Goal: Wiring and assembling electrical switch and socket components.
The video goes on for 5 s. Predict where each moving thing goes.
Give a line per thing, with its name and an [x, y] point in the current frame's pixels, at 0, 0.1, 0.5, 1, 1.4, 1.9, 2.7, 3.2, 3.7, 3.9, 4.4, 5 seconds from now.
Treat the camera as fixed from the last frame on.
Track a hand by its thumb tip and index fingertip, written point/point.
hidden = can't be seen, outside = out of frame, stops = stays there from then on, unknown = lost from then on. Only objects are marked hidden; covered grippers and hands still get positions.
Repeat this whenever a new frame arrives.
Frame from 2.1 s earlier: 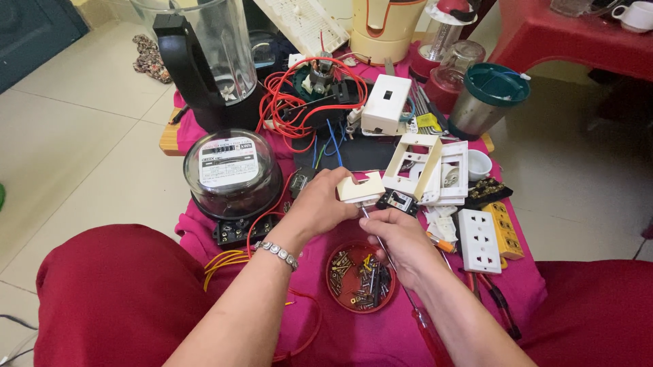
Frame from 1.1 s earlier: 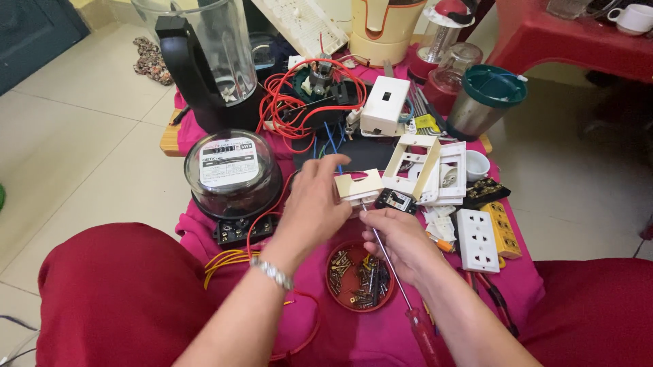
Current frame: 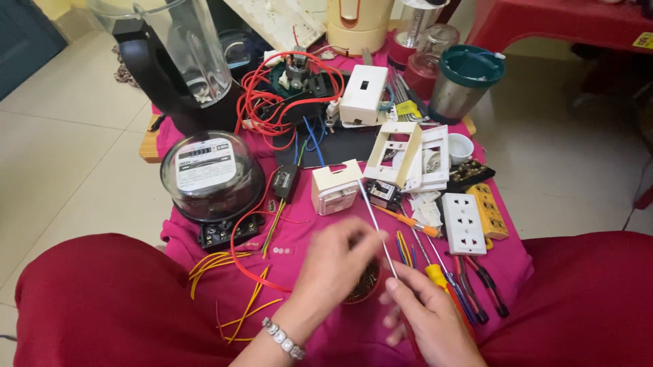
long screwdriver with red handle: [395, 275] [402, 286] [397, 293] [396, 304] [396, 304] [389, 298] [391, 297] [391, 296] [390, 296] [390, 297] [387, 292] [382, 282]
left hand: [379, 238]/[375, 249] [352, 216]/[343, 210] [343, 199]/[333, 163] [335, 194]/[335, 161] [335, 193]/[334, 162] [337, 196]/[336, 163] [335, 195]/[336, 163] [336, 195]/[336, 162] [339, 193]/[336, 163] [337, 194]/[335, 162] [334, 193]/[333, 164] [332, 195]/[330, 165]
right hand: [393, 287]/[384, 265] [394, 294]/[388, 274] [387, 307]/[381, 270] [386, 316]/[375, 282] [385, 313]/[379, 282] [377, 307]/[370, 279] [379, 305]/[372, 277] [379, 304]/[373, 274] [378, 304]/[372, 274] [379, 303]/[372, 276] [375, 298]/[370, 268] [374, 293]/[370, 266]

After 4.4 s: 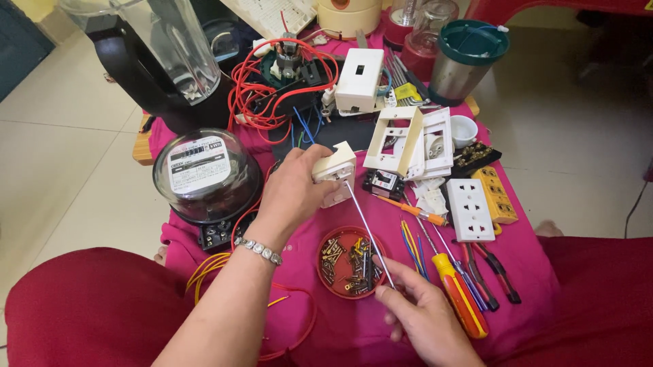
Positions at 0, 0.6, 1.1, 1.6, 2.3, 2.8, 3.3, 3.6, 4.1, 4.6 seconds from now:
long screwdriver with red handle: [393, 285] [387, 276] [386, 272] [383, 266] [389, 268] [390, 268] [383, 266] stops
right hand: [381, 293]/[375, 262] [380, 288]/[375, 260] [381, 285]/[374, 257] [395, 270]/[371, 254] [384, 281]/[378, 260] [384, 276]/[376, 260] [384, 263]/[363, 274] [375, 269]/[370, 279] [379, 249]/[359, 260] [375, 241]/[358, 251]

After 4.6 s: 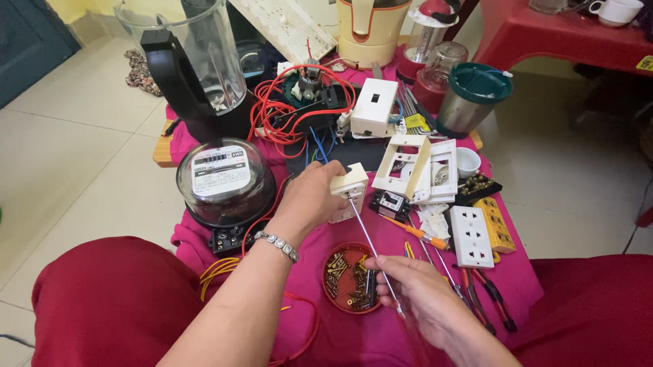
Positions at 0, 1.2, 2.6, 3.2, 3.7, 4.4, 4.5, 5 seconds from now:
long screwdriver with red handle: [388, 282] [394, 287] [404, 286] [413, 279] [400, 273] [399, 265] stops
left hand: [340, 209]/[340, 178] [342, 215]/[343, 184] [347, 221]/[344, 187] [351, 215]/[345, 188] [349, 216]/[345, 190] [350, 224]/[351, 196] stops
right hand: [382, 258]/[365, 267] [384, 246]/[362, 258] [371, 245]/[370, 244] [375, 239]/[373, 234] [366, 212]/[361, 224] [355, 216]/[363, 224] [360, 213]/[366, 229] [355, 210]/[359, 229]

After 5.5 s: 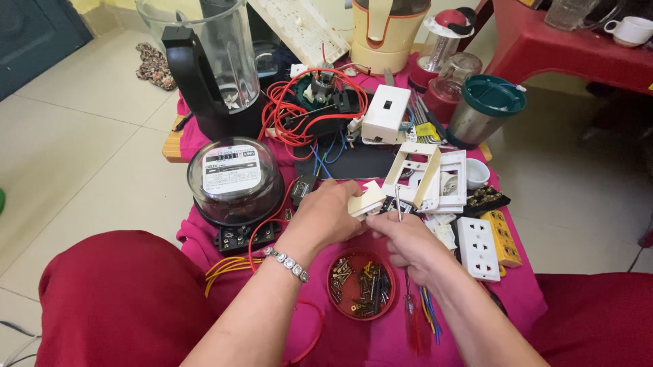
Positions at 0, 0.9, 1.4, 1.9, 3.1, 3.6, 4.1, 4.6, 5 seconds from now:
left hand: [361, 230]/[361, 199] [355, 224]/[362, 201] [357, 224]/[362, 201] [363, 228]/[362, 201] [365, 227]/[362, 203] [357, 227]/[361, 203] [352, 227]/[360, 204] [348, 236]/[358, 206] [350, 234]/[358, 203]

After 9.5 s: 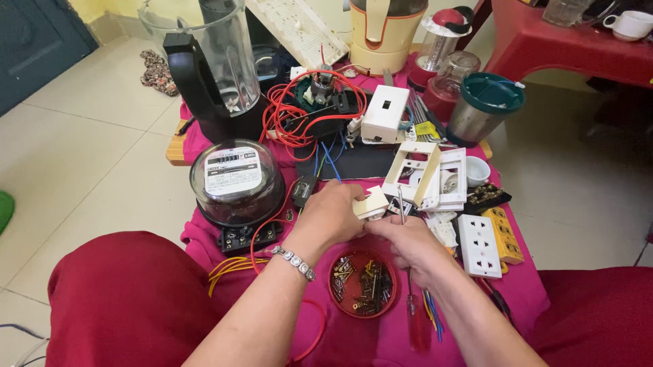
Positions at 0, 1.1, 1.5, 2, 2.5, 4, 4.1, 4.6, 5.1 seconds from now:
cream socket box with blue wires: [369, 205] [345, 210] [339, 212] [339, 211] [339, 202] [354, 204] [357, 211] [363, 225] [357, 237]
long screwdriver with red handle: [409, 272] [463, 283] [437, 283] [436, 279] [429, 265] hidden hidden hidden hidden
left hand: [359, 230]/[362, 205] [342, 232]/[344, 191] [336, 230]/[330, 192] [338, 231]/[332, 191] [334, 212]/[322, 182] [359, 225]/[335, 212] [364, 236]/[343, 220] [342, 198]/[349, 193] [340, 206]/[339, 203]
right hand: [368, 227]/[376, 234] [411, 238]/[420, 246] [383, 265]/[386, 266] [385, 260]/[385, 261] [402, 229]/[413, 207] [385, 199]/[379, 198] [391, 198]/[376, 206] [366, 234]/[385, 193] [364, 248]/[377, 200]

